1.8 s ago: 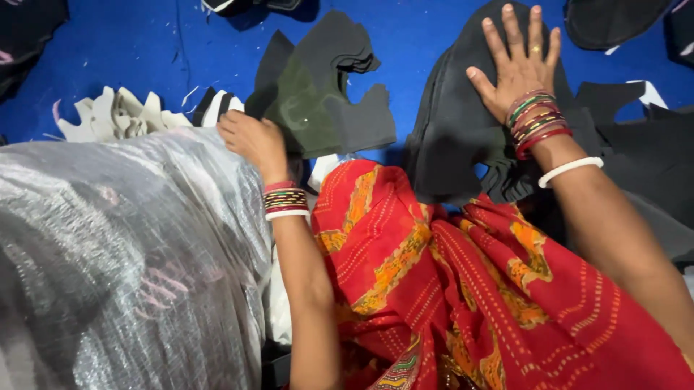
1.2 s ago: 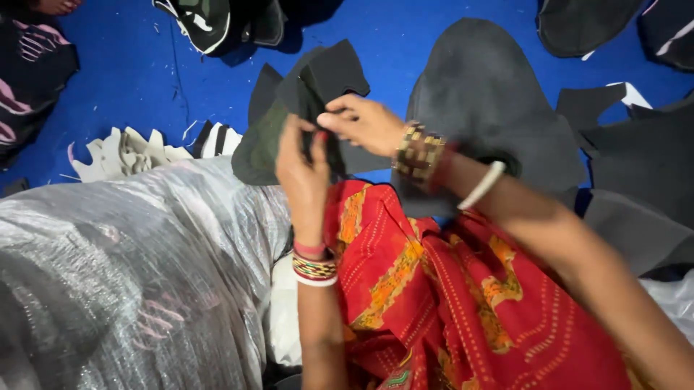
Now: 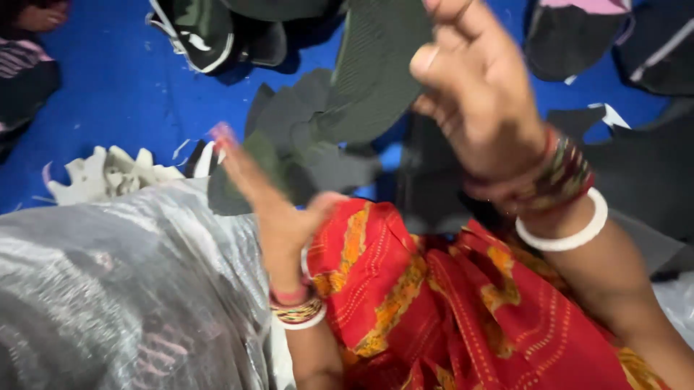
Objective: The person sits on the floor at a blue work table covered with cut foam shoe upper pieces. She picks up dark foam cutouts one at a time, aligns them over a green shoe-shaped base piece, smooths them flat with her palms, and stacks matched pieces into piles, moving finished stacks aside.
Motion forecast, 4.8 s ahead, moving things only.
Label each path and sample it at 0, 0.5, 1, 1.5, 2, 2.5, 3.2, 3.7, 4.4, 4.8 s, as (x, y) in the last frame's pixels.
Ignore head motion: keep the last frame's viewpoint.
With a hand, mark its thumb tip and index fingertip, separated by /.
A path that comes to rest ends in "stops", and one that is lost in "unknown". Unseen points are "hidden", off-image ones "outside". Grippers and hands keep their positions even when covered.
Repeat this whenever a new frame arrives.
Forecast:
green and grey shoe upper piece: (374, 70) (502, 105) (494, 111) (476, 160) (476, 160) (476, 160) (476, 160) (476, 160) hidden hidden
dark grey foam cutout: hidden hidden outside outside (605, 95) (507, 118) (506, 91) (502, 98) (493, 100) (493, 100)
left hand: (325, 182)/(217, 148) (440, 104)/(423, 83) (430, 115)/(411, 90) (420, 106)/(409, 81) (521, 130)/(507, 93) (475, 127)/(474, 109) (460, 102)/(445, 80) (441, 106)/(434, 104) (494, 122)/(491, 79) (504, 133)/(488, 86)
right hand: (431, 57)/(420, 20) (560, 107)/(576, 91) (576, 118)/(589, 107) (661, 145)/(646, 121) outside (541, 123)/(550, 96) (531, 87)/(563, 56) (555, 87)/(564, 72) (470, 142)/(495, 89) (470, 125)/(470, 83)

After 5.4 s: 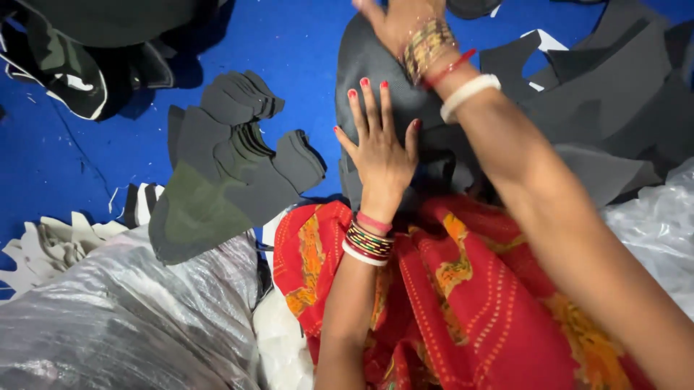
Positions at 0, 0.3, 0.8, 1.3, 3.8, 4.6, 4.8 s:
green and grey shoe upper piece: hidden hidden (396, 176) (405, 177) (399, 159) hidden hidden
dark grey foam cutout: (399, 87) (399, 87) (402, 92) (402, 100) (395, 85) (407, 89) (407, 89)
left hand: (417, 123)/(381, 86) (418, 121)/(365, 85) (374, 121)/(329, 133) (373, 139)/(352, 128) (359, 133)/(353, 122) (415, 128)/(372, 95) (418, 135)/(376, 97)

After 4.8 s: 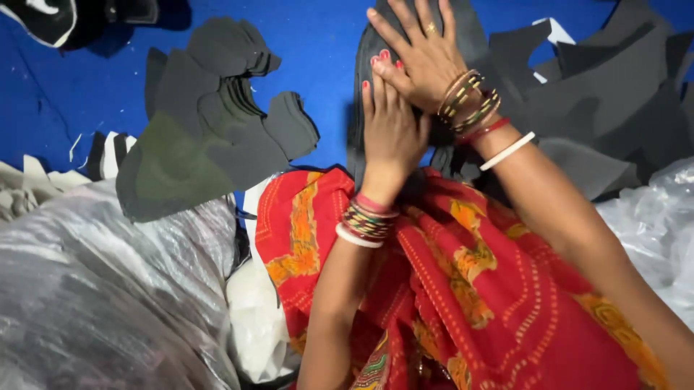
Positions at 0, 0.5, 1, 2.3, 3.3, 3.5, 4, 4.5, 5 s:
green and grey shoe upper piece: (201, 135) (201, 135) (194, 153) (457, 69) (473, 94) stops
dark grey foam cutout: hidden hidden hidden (627, 89) (626, 108) (639, 104) (499, 76) (463, 70) (458, 58)
left hand: (427, 116)/(391, 71) (143, 180)/(87, 208) (143, 177)/(115, 187) (390, 127)/(365, 94) (385, 123)/(370, 96) (385, 122)/(369, 96) (431, 135)/(426, 97) (403, 113)/(388, 76) (403, 98)/(382, 61)
right hand: (376, 73)/(372, 20) (358, 85)/(352, 30) (368, 79)/(364, 25) (507, 60)/(504, 34) (569, 113)/(576, 93) (578, 108)/(593, 91) (487, 176)/(488, 149) (481, 73)/(503, 35) (476, 57)/(499, 18)

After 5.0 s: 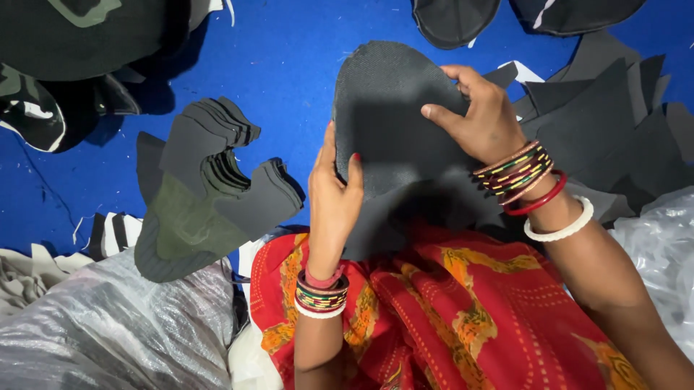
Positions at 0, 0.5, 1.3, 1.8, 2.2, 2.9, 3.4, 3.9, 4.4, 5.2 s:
green and grey shoe upper piece: (204, 200) (204, 200) (204, 200) (204, 200) (204, 200) (204, 200) (204, 200) (204, 200) (204, 200) (178, 214)
left hand: (355, 158)/(330, 121) (345, 144)/(330, 136) (341, 141)/(335, 140) (383, 150)/(367, 114) (401, 149)/(358, 112) (405, 152)/(373, 112) (402, 146)/(363, 112) (425, 178)/(392, 139) (335, 200)/(336, 187) (154, 263)/(123, 247)
right hand: (424, 110)/(442, 70) (432, 107)/(454, 86) (446, 102)/(450, 89) (363, 182)/(364, 137) (419, 142)/(452, 99) (334, 142)/(332, 90) (389, 104)/(410, 55) (355, 113)/(340, 73) (332, 134)/(314, 97) (331, 163)/(318, 83)

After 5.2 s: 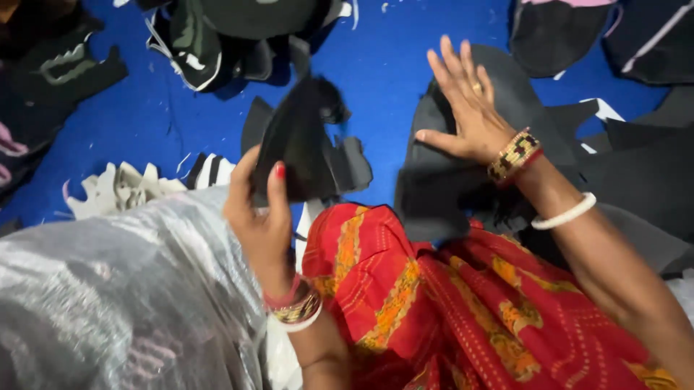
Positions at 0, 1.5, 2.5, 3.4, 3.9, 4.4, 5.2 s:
green and grey shoe upper piece: (298, 141) (467, 172) (467, 172) (467, 172) (467, 172) hidden hidden
dark grey foam cutout: hidden outside (487, 129) (486, 117) stops
left hand: (275, 171)/(258, 152) (467, 149)/(440, 103) (451, 131)/(435, 95) (429, 124)/(424, 110) (428, 120)/(424, 112) (493, 143)/(484, 99) (490, 153)/(483, 109)
right hand: (420, 137)/(429, 66) outside (531, 128)/(552, 88) (536, 108)/(556, 85) (542, 107)/(559, 84) (455, 158)/(478, 109) (457, 114)/(464, 72)

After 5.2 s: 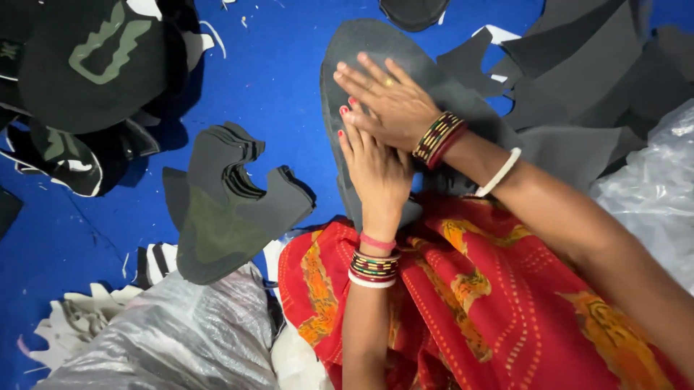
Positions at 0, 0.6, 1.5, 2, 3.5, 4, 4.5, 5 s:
green and grey shoe upper piece: (230, 214) (230, 214) (230, 214) (230, 214) (321, 171) (373, 98) (366, 105) (366, 105)
dark grey foam cutout: hidden hidden hidden hidden hidden (590, 57) (589, 56) (467, 59)
left hand: (402, 142)/(373, 105) (402, 134)/(366, 105) (405, 133)/(366, 101) (400, 127)/(368, 100) (90, 148)/(80, 104) (394, 176)/(316, 137) (356, 159)/(275, 146) (385, 156)/(342, 119)
right hand: (352, 119)/(339, 76) (354, 59)/(365, 14) (328, 106)/(338, 43) (336, 107)/(322, 56) (400, 127)/(408, 70) (422, 77)/(418, 41) (542, 47)/(535, 12) (520, 59)/(538, 23)

